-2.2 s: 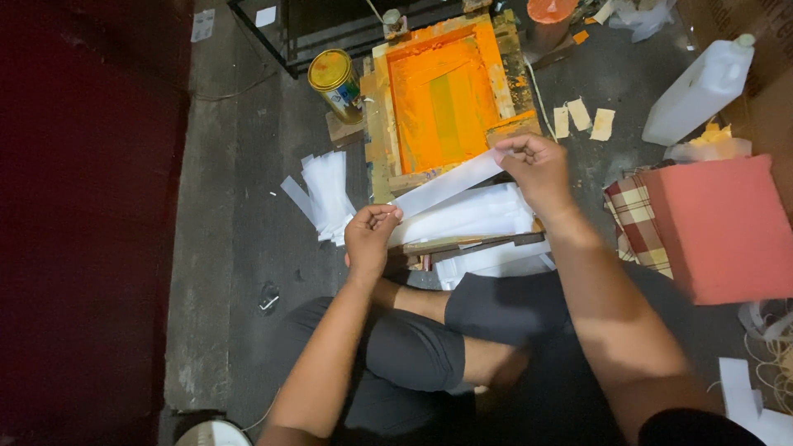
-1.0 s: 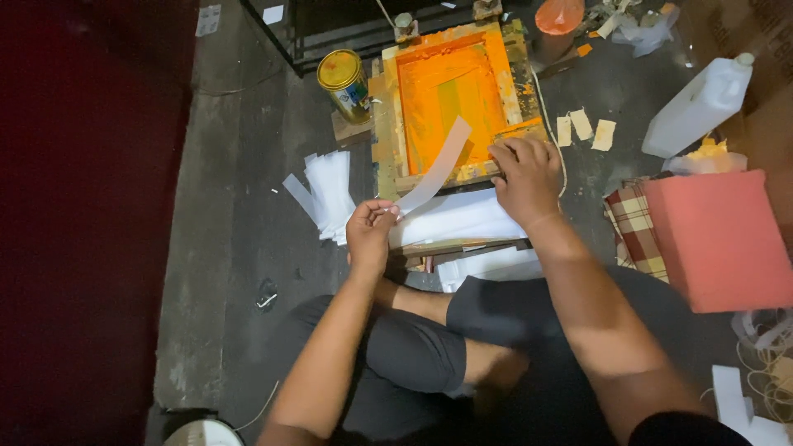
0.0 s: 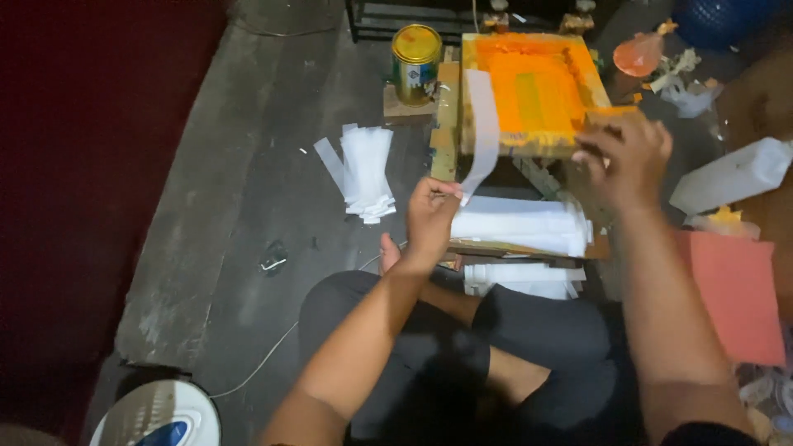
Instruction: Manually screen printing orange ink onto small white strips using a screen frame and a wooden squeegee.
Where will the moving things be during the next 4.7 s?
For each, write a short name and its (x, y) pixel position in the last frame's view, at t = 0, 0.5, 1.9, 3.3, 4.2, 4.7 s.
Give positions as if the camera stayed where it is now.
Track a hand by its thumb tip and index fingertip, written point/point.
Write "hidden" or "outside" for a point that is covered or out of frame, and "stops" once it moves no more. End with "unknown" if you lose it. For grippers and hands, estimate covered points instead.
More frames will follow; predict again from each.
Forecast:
translucent white strip: (486, 136) (488, 151) (526, 140) hidden hidden hidden
wooden screen frame with orange ink: (533, 93) (546, 51) (556, 20) (534, 106) (526, 112) (519, 109)
wooden squeegee: (610, 123) hidden hidden (609, 143) (602, 155) (547, 29)
left hand: (455, 197)/(451, 194) (467, 203)/(459, 196) (524, 189)/(520, 173) (480, 167)/(462, 154) (471, 183)/(459, 167) (468, 185)/(463, 172)
right hand: (575, 156)/(580, 137) (628, 67)/(623, 40) (640, 12)/(633, 1) (572, 179)/(575, 159) (601, 155)/(597, 141) (547, 25)/(544, 26)

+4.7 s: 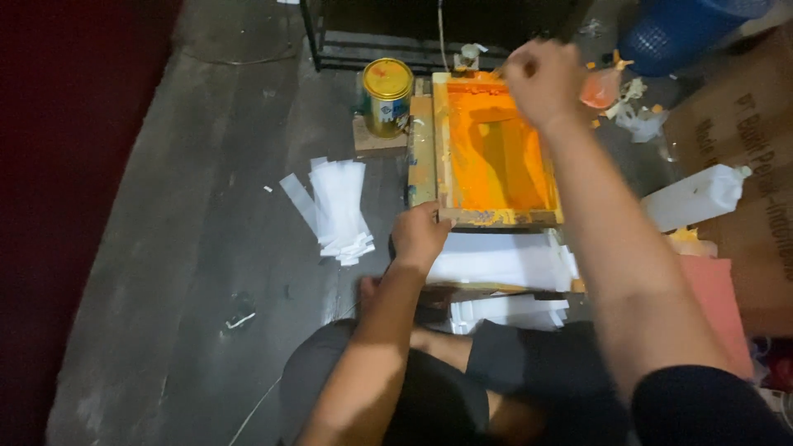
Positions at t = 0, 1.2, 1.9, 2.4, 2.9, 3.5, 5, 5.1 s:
wooden squeegee: (520, 71) (512, 204) (502, 114) (493, 139) (497, 202) (508, 138) (499, 209) (500, 206)
right hand: (518, 65)/(514, 66) (501, 202)/(506, 201) (493, 118)/(496, 115) (483, 144)/(487, 136) (489, 196)/(493, 200) (501, 143)/(503, 151) (488, 205)/(493, 206) (491, 197)/(491, 200)

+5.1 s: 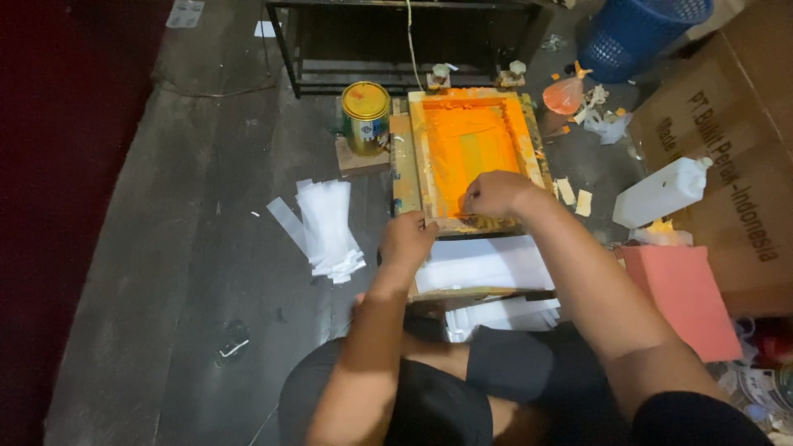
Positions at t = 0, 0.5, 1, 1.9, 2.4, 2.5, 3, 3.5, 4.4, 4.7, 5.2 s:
wooden squeegee: (477, 211) (463, 153) (467, 160) (480, 196) (466, 160) (465, 161) (471, 182) (478, 211) (467, 160) (469, 165) (480, 213)
right hand: (468, 203)/(469, 207) (457, 161)/(459, 150) (460, 164)/(460, 157) (472, 195)/(472, 195) (459, 166)/(459, 154) (459, 166)/(456, 156) (466, 185)/(461, 179) (470, 204)/(469, 209) (460, 165)/(461, 153) (464, 166)/(461, 161) (469, 215)/(472, 212)

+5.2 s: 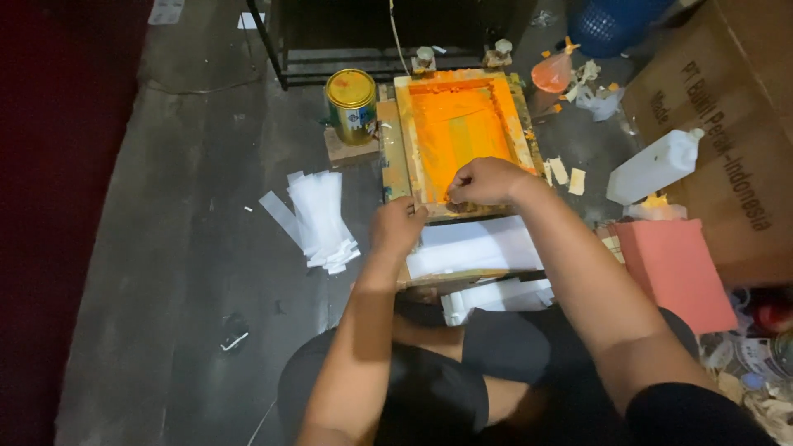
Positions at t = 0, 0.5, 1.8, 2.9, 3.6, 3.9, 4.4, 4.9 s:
wooden squeegee: (465, 196) (466, 126) (471, 192) (455, 134) (477, 204) (530, 182) (548, 177) (531, 180)
left hand: (421, 210)/(412, 206) (417, 204)/(416, 209) (423, 211)/(411, 202) (424, 202)/(414, 205) (423, 214)/(420, 225) (425, 222)/(415, 205) (427, 225)/(407, 201) (428, 225)/(413, 209)
right hand: (453, 198)/(456, 195) (461, 125)/(458, 131) (460, 197)/(460, 195) (449, 139)/(446, 127) (473, 198)/(469, 199) (521, 190)/(523, 171) (535, 185)/(542, 167) (511, 216)/(512, 191)

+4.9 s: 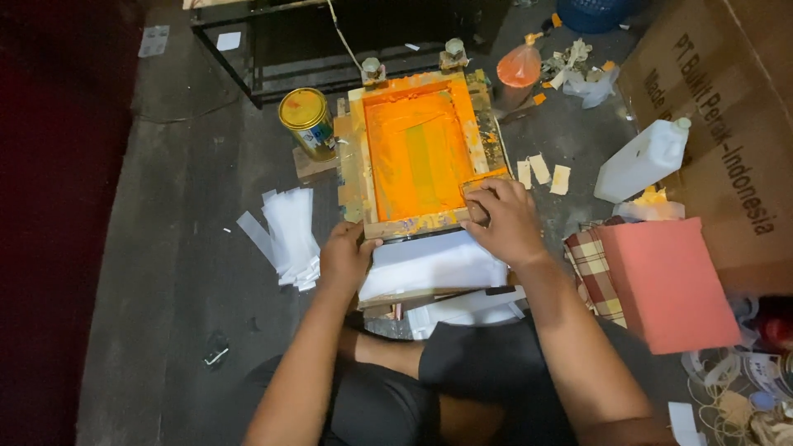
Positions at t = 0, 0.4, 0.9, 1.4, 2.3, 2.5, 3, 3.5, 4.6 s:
translucent white strip: hidden hidden (429, 224) (429, 224) (429, 224) (429, 224) (411, 190) (410, 190) (416, 266)
wooden screen frame with orange ink: (420, 152) (418, 154) (415, 148) (413, 146) (401, 112) (397, 110) (398, 107) (396, 108) (411, 136)
wooden squeegee: (486, 185) (484, 185) (486, 170) (485, 168) (467, 101) (463, 97) (465, 94) (460, 96) (484, 154)
left hand: (378, 242)/(365, 225) (377, 239)/(363, 221) (367, 227)/(350, 209) (371, 229)/(346, 209) (434, 270)/(422, 228) (436, 269)/(425, 228) (408, 248)/(410, 226) (402, 244)/(404, 235) (370, 285)/(369, 283)
right hand: (466, 225)/(467, 199) (469, 227)/(467, 197) (476, 209)/(470, 184) (472, 204)/(472, 178) (480, 139)/(473, 89) (477, 135)/(471, 88) (477, 133)/(474, 82) (476, 136)/(467, 86) (480, 192)/(477, 162)

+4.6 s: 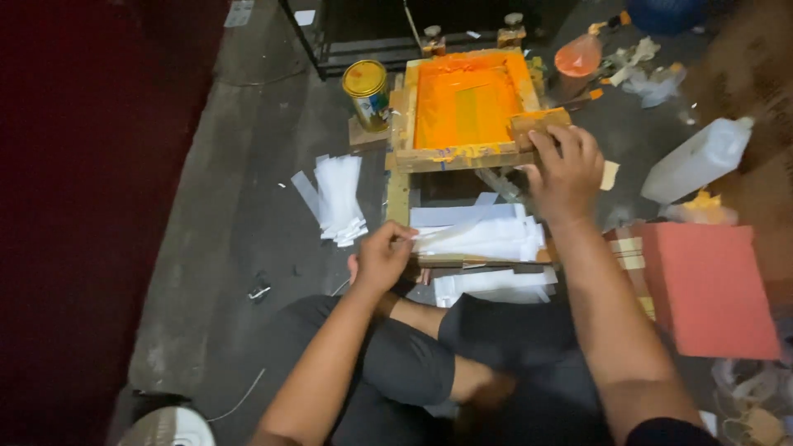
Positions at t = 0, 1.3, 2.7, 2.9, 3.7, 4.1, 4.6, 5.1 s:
translucent white strip: (456, 229) (461, 215) (458, 180) (458, 183) (478, 185) (479, 188) stops
wooden screen frame with orange ink: (468, 108) (468, 131) stops
wooden squeegee: (539, 128) (524, 167) (544, 146) stops
left hand: (410, 244)/(409, 241) (401, 220)/(398, 214) (429, 230)/(420, 228) (432, 234)/(424, 230) (432, 237)/(424, 232) (433, 236)/(425, 233) (431, 236)/(424, 232) (425, 231)/(418, 229)
right hand: (529, 168)/(531, 135) (523, 205)/(521, 175) (433, 231)/(436, 223) (441, 226)/(439, 225) (471, 195)/(471, 196) (494, 179)/(496, 183) (516, 171)/(517, 175) (531, 163)/(531, 160)

